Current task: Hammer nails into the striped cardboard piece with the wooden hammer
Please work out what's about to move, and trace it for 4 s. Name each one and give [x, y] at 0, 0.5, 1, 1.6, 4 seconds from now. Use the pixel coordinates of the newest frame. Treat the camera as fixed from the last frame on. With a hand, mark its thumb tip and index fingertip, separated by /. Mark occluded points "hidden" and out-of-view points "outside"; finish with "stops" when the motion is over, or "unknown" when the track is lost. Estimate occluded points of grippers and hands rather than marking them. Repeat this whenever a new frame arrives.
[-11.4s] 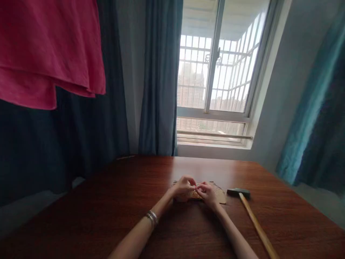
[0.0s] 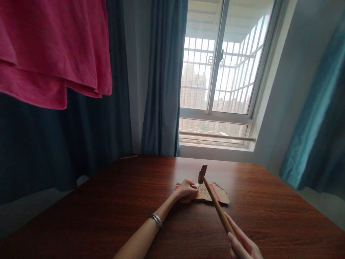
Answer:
wooden-handled hammer: [215, 201] hidden hidden [213, 202] [214, 209]
striped cardboard piece: [203, 193] [202, 193] [203, 192] [202, 193] [205, 203]
left hand: [198, 191]/[196, 192] [198, 191]/[196, 192] [198, 191]/[196, 192] [198, 191]/[196, 192] [203, 198]/[206, 203]

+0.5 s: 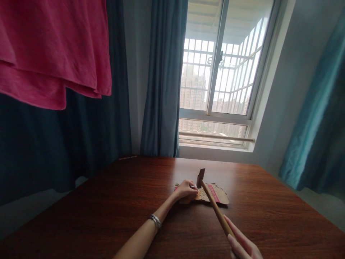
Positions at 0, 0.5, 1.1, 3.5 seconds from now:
wooden-handled hammer: hidden hidden [213, 202] [214, 210]
striped cardboard piece: [202, 194] [202, 193] [202, 194] [205, 204]
left hand: [197, 192]/[196, 193] [197, 192]/[196, 193] [197, 192]/[196, 193] [203, 199]/[206, 204]

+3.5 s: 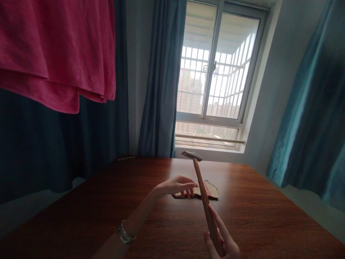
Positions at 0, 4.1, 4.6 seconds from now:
wooden-handled hammer: [204, 196] [116, 209] [116, 209]
left hand: [195, 186]/[198, 192] [183, 193]/[183, 193] [183, 189]/[183, 185]
right hand: [203, 231]/[210, 209] [201, 196]/[201, 191] [202, 197]/[201, 192]

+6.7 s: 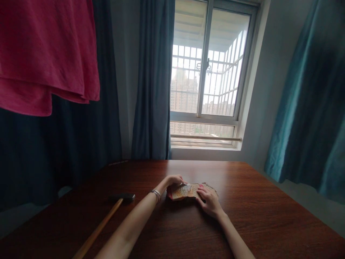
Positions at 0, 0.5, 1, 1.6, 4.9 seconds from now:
striped cardboard piece: [191, 191] [191, 194] [191, 195] [192, 196] [264, 206]
left hand: [187, 187]/[181, 187] [188, 187]/[182, 188] [186, 184]/[183, 184] [172, 172]/[174, 175] [175, 185]/[176, 183]
right hand: [198, 198]/[196, 192] [199, 194]/[197, 191] [193, 189]/[193, 187] [193, 190]/[193, 188] [260, 186]/[261, 180]

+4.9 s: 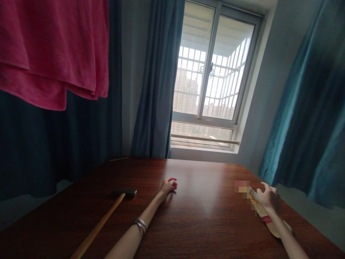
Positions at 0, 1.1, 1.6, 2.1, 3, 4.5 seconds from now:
striped cardboard piece: [258, 205] [260, 206] [253, 200] [214, 189] [155, 187] [157, 186]
left hand: [175, 182]/[177, 181] [193, 205]/[193, 194] [193, 205]/[193, 194] [172, 196]/[174, 190] [143, 190]/[145, 180] [146, 185]/[148, 175]
right hand: [255, 187]/[256, 181] [259, 211]/[270, 204] [251, 204]/[260, 197] [215, 195]/[218, 183] [160, 196]/[160, 181] [160, 195]/[162, 181]

